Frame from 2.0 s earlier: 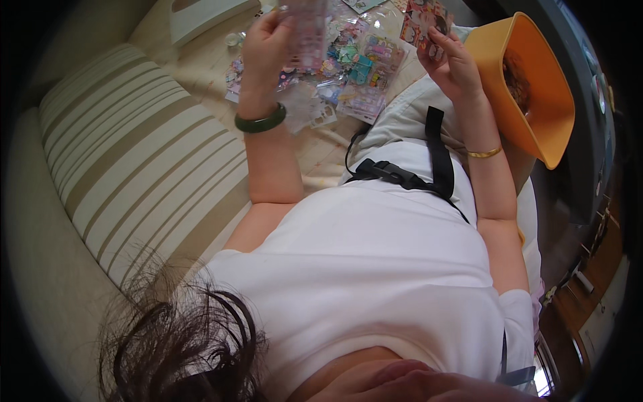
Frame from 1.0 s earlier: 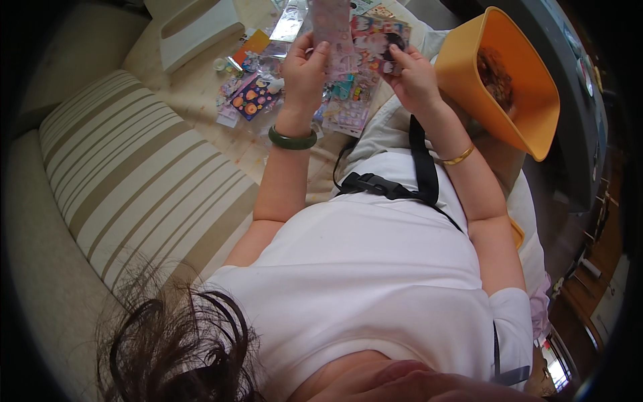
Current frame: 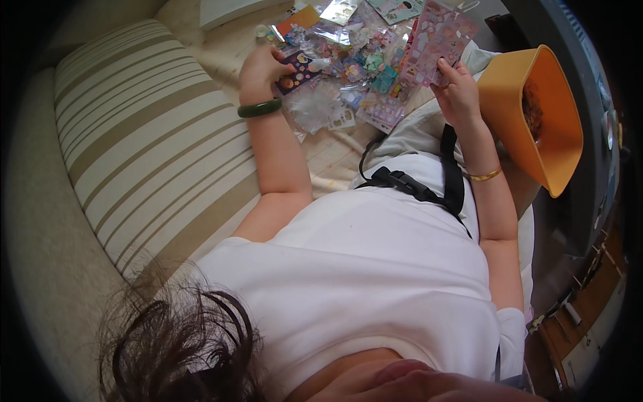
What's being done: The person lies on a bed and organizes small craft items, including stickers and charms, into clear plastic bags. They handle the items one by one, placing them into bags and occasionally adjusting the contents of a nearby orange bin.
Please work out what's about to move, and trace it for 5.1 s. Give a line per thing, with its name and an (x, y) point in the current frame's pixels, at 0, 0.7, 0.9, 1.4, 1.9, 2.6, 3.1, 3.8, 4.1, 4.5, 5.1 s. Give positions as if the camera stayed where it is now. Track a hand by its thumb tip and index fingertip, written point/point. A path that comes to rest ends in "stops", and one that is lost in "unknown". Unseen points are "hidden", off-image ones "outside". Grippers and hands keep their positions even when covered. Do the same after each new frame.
stack of red cartoon sticker sheets: (411, 40) (397, 43) (399, 44) (405, 48) (406, 51) (419, 62) (427, 70) stops
pale pink translucent sticker sheet: (438, 42) (430, 44) (453, 40) (416, 36) (418, 36) (431, 52) (440, 63) (433, 68) stops
navy sticker sheet with orange figures: (298, 70) outside (428, 35) (439, 50) (439, 50) (453, 67) (461, 78) (454, 79) stops
purple and pink sticker sheet: hidden hidden (295, 68) (295, 68) (289, 58) (434, 30) (399, 13) (440, 11) stops
dusty pink sticker sheet with cutouts: (340, 10) (340, 10) (340, 10) (340, 10) (340, 10) (340, 10) (340, 10) (335, 3) (330, 6) outside outside
left hand: (290, 70)/(282, 61) (317, 2)/outside (406, 52)/(391, 34) (420, 67)/(396, 34) (266, 63)/(259, 57) (406, 48)/(391, 52) (382, 16)/(385, 21) (328, 14)/(310, 1) (330, 14)/(315, 10) outside outside
right hand: (443, 59)/(438, 52) (430, 63)/(424, 52) (430, 58)/(424, 46) (440, 62)/(437, 53) (439, 62)/(437, 52) (437, 54)/(434, 44) (460, 87)/(458, 76) (455, 90)/(451, 81) stops

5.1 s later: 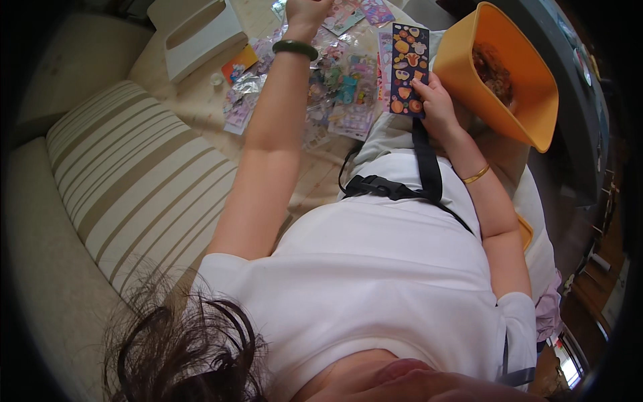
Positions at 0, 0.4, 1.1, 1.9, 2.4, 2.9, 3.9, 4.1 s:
stack of red cartoon sticker sheets: (380, 72) (377, 51) (374, 37) (379, 54) (377, 56) (374, 55) hidden hidden
pale pink translucent sticker sheet: (387, 60) (387, 44) hidden hidden hidden hidden hidden hidden
navy sticker sheet with orange figures: (409, 69) (408, 53) (397, 39) (403, 55) (401, 54) (398, 54) (400, 58) (407, 59)
dusty pink sticker sheet with cutouts: (314, 10) (356, 8) (412, 38) (412, 53) (409, 58) (404, 52) (403, 54) (411, 53)
clear plastic bag: (293, 29) (293, 29) (293, 29) (300, 44) (296, 57) stops
left hand: (330, 0)/outside (332, 13)/(322, 6) (325, 26)/(322, 26) (287, 1)/outside (273, 41)/(275, 41) (245, 49)/(226, 42) (333, 65)/(322, 59) (341, 89)/(328, 79)
right hand: (413, 79)/(407, 70) (407, 62)/(406, 54) (397, 50)/(403, 47) (407, 67)/(409, 60) (405, 69)/(408, 62) (402, 71)/(403, 61) (415, 45)/(421, 21) (420, 46)/(424, 19)

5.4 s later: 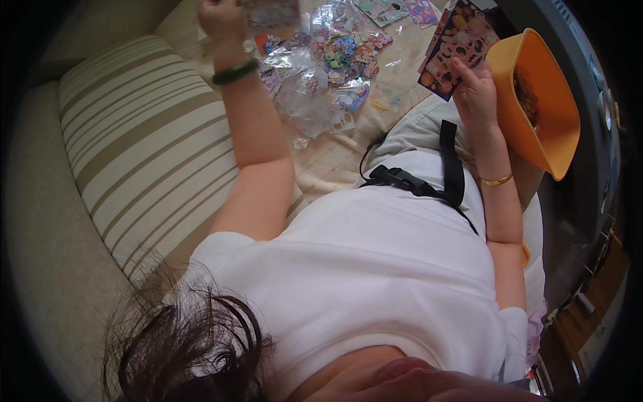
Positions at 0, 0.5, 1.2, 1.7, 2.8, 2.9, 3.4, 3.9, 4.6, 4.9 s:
stack of red cartoon sticker sheets: (432, 45) (419, 60) (423, 98) (432, 92) (391, 61) (391, 58) (391, 56) (394, 54) (389, 49) (401, 59)
navy sticker sheet with orange figures: (455, 50) (443, 62) (449, 93) (458, 92) (414, 64) (415, 63) (415, 62) (416, 62) (410, 62) (422, 63)
dusty pink sticker sheet with cutouts: (462, 52) (451, 63) (461, 96) (466, 95) (423, 65) (424, 63) (424, 62) (425, 62) (425, 59) (437, 61)
bunch of clear sticker packets: (269, 14) (217, 3) stops
small translucent pastel sticker sheet: hidden hidden hidden hidden hidden hidden (323, 27) (326, 15) (405, 54) (424, 62)
left hand: outside (326, 16)/outside (349, 62)/(341, 36) (258, 47)/(246, 46) (298, 48)/(301, 42) (276, 43)/(277, 35) (314, 37)/(304, 28) (306, 10)/(306, 7) (413, 63)/(383, 53) (347, 22)/(332, 17)
right hand: (459, 60)/(462, 47) (451, 80)/(455, 60) (451, 119)/(460, 97) (459, 113)/(466, 90) (419, 76)/(421, 60) (420, 74)/(421, 60) (421, 73)/(421, 61) (422, 73)/(424, 60) (417, 74)/(420, 59) (427, 74)/(426, 59)

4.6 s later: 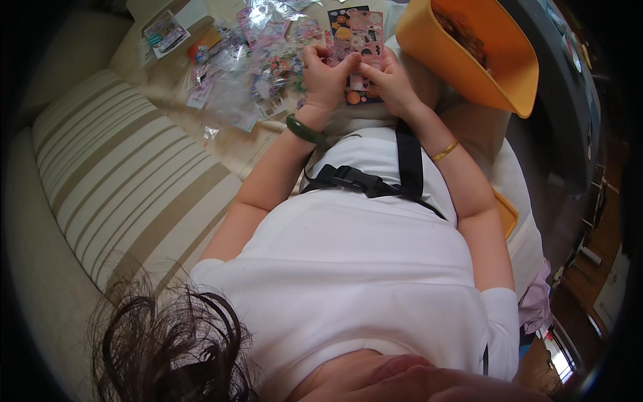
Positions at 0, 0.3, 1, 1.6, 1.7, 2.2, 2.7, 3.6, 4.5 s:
stack of red cartoon sticker sheets: (330, 46) (343, 54) stops
small translucent pastel sticker sheet: (347, 48) (367, 52) (359, 50) (362, 48) (359, 47) (357, 44) (354, 42) stops
pink pastel sticker sheet: hidden hidden (253, 47) (256, 20) (290, 24) (369, 48) stops
mauve translucent sticker sheet: hidden hidden hidden hidden hidden hidden hidden (246, 15) (288, 31)
left hand: (356, 55)/(326, 51) (287, 28)/(273, 27) (254, 38)/(238, 37) (238, 17)/(237, 15) (271, 16)/(272, 13) (350, 42)/(334, 36) (245, 53)/(228, 53) (244, 21)/(236, 23) (280, 28)/(275, 20)

